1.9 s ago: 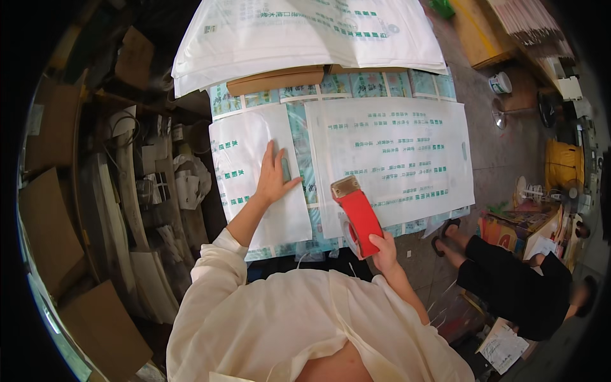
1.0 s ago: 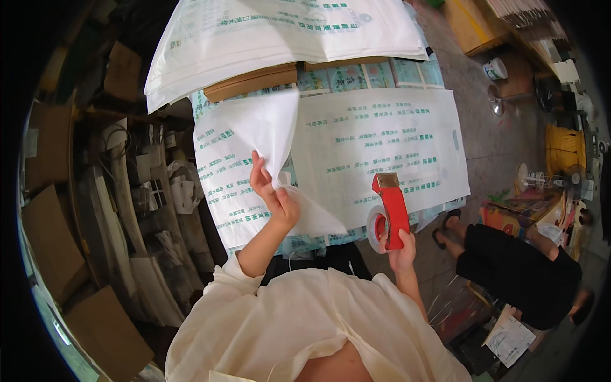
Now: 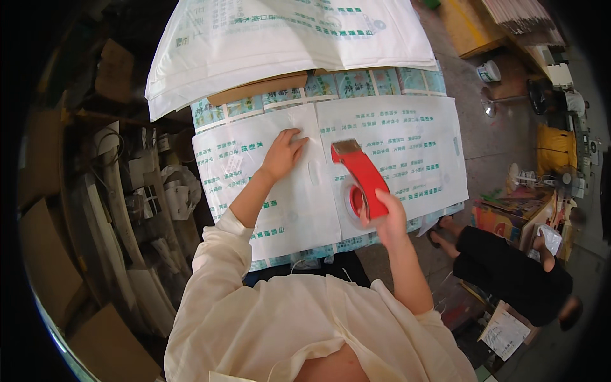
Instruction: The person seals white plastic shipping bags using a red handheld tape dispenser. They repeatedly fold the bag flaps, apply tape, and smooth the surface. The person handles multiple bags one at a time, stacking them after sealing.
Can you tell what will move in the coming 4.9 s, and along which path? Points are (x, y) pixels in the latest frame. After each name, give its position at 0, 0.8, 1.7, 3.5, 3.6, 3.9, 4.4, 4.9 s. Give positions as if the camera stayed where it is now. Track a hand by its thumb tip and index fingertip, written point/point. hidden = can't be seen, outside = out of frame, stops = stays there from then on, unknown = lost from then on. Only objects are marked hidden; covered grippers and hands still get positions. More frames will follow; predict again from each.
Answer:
red handheld tape dispenser: (361, 181) (338, 124) (327, 145) (343, 234) (348, 247) (348, 276) (340, 268) (341, 270)
white plastic bag with green print: (263, 183) (268, 185) (270, 182) (270, 182) (270, 182) (270, 182) (270, 182) (270, 173)
left hand: (299, 150)/(308, 135) (294, 121)/(298, 110) (292, 122)/(304, 101) (304, 126)/(319, 108) (304, 124)/(319, 106) (300, 125)/(317, 108) (302, 124)/(318, 108) (340, 222)/(354, 202)
right hand: (379, 190)/(362, 193) (353, 123)/(343, 131) (338, 145)/(330, 156) (351, 243)/(343, 248) (353, 256)/(345, 259) (356, 283)/(349, 288) (347, 266)/(340, 277) (348, 269)/(340, 278)

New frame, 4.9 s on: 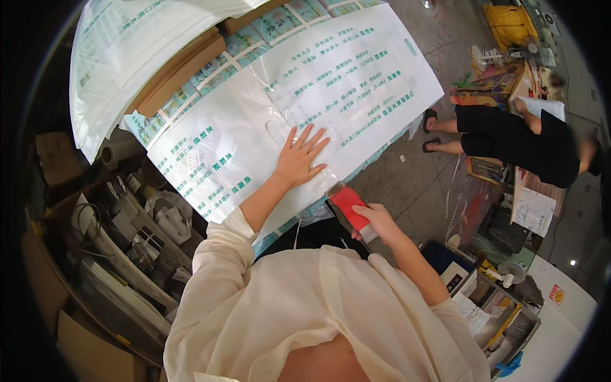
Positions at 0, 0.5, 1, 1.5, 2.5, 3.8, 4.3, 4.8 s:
red handheld tape dispenser: (350, 209) (353, 211) (362, 231) (398, 229) (362, 131) outside stops
white plastic bag with green print: (234, 153) (234, 162) (235, 161) (219, 161) (182, 189) (189, 202) stops
white plastic bag with green print: (346, 86) (350, 99) (353, 92) (353, 75) (292, 111) (280, 125) stops
white plastic bag with green print: (134, 43) (134, 43) (134, 43) (134, 43) (134, 43) outside outside (399, 42)
left hand: (326, 163)/(330, 136) (336, 177)/(335, 145) (336, 174)/(335, 144) (318, 164)/(316, 133) (256, 156)/(231, 144) unknown
right hand: (356, 205)/(354, 218) (356, 209)/(355, 221) (365, 226)/(365, 230) (400, 228)/(399, 232) (386, 128)/(368, 134) (208, 12)/(195, 6) outside (480, 56)/(476, 45)

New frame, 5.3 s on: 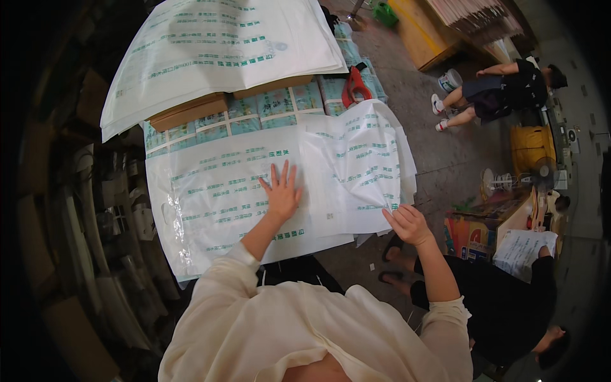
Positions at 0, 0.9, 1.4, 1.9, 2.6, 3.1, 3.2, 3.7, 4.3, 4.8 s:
red handheld tape dispenser: (356, 89) (356, 89) (356, 89) (356, 89) (356, 89) (363, 90) (363, 88) (337, 148) (281, 146) (265, 145)
white plastic bag with green print: (355, 170) (344, 184) (340, 180) (341, 179) stops
left hand: (295, 189)/(291, 168) (287, 193)/(285, 172) (288, 207)/(291, 189) (263, 185)/(255, 163) (273, 169)/(273, 150) unknown
right hand: (396, 220)/(388, 211) (358, 253)/(358, 247) (323, 204)/(327, 185) unknown

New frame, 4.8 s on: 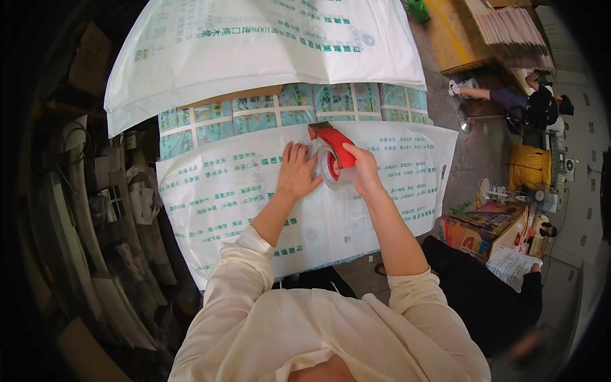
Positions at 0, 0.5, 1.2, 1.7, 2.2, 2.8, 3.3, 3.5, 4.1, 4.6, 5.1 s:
red handheld tape dispenser: (332, 153) (331, 150) (332, 150) (331, 154) (334, 158) (333, 164) (331, 163) (333, 183) (343, 293) (342, 293) (350, 290)
left hand: (321, 175)/(317, 153) (322, 175)/(316, 157) (293, 139)/(304, 119) (300, 124)/(311, 113) (323, 123)/(314, 128) (320, 129)/(314, 132) (316, 129)/(313, 128) (315, 127)/(311, 125) (314, 123)/(307, 121) (317, 129)/(311, 127) (318, 179)/(320, 156)
right hand: (347, 143)/(337, 153) (342, 138)/(332, 146) (340, 139)/(331, 148) (339, 153)/(331, 160) (340, 166)/(333, 170) (337, 177)/(333, 179) (335, 172)/(328, 176) (337, 191)/(329, 197) (345, 305)/(340, 306) (344, 300)/(338, 304) (353, 294)/(347, 299)

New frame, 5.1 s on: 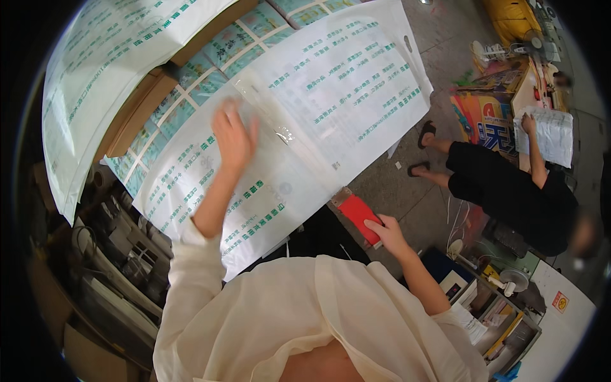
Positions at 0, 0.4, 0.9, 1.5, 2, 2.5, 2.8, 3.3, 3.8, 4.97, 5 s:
red handheld tape dispenser: (359, 218) (361, 219) (356, 217) (353, 218) (358, 224) (358, 213) (350, 206) (401, 224) (244, 73) (217, 47) (217, 47)
white plastic bag with green print: (339, 86) (339, 86) (339, 86) (339, 86) (339, 86) (339, 86) (339, 86) (346, 88) (349, 90) (354, 89) (361, 90)
left hand: (259, 125)/(242, 104) (305, 206)/(285, 170) (315, 180)/(307, 148) (326, 180)/(305, 140) unknown
right hand: (367, 221)/(365, 228) (370, 222)/(368, 230) (364, 220)/(363, 229) (359, 225)/(359, 232) (363, 227)/(362, 235) (350, 196)/(350, 208) (342, 189)/(340, 195) (399, 230)/(404, 230) (267, 89)/(270, 75) (309, 140)/(310, 130) (316, 139)/(318, 133)

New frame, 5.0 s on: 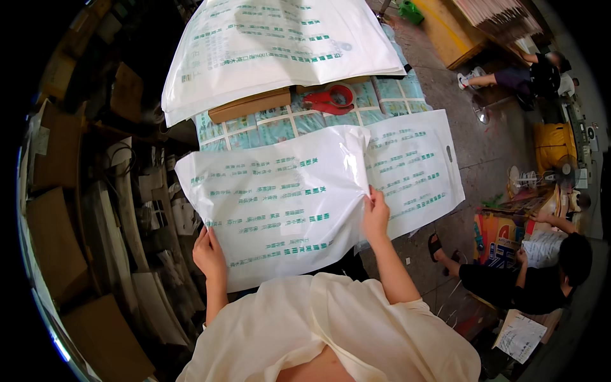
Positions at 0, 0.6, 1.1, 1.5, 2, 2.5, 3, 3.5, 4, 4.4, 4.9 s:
white plastic bag with green print: hidden hidden hidden hidden hidden (350, 194) (322, 195) (281, 289) stops
white plastic bag with green print: (282, 202) (284, 184) (279, 188) (284, 192) (296, 192) (482, 128) (454, 124) (398, 158) (353, 165) (312, 158) (314, 175)
white plastic bag with green print: (412, 172) (415, 173) (409, 178) (416, 186) (418, 168) (497, 156) (552, 127) (306, 170) (269, 221) (211, 250) (191, 260)
left hand: (210, 229)/(210, 231) (205, 199)/(205, 208) (201, 198)/(198, 206) (201, 193)/(200, 203) (204, 170)/(199, 184) (401, 135)/(402, 159) (328, 178)/(324, 174) (242, 201)/(220, 186) (206, 258)/(194, 251) (174, 304)/(174, 292) (191, 308)/(193, 302)
right hand: (367, 196)/(369, 193) (385, 213)/(394, 205) (366, 232)/(368, 230) (371, 243)/(375, 234) (462, 177)/(460, 170) (601, 164)/(595, 147) (555, 164)/(556, 152) (303, 237)/(292, 229) (316, 249)/(308, 241) (313, 255)/(307, 253) (322, 248)/(315, 247)

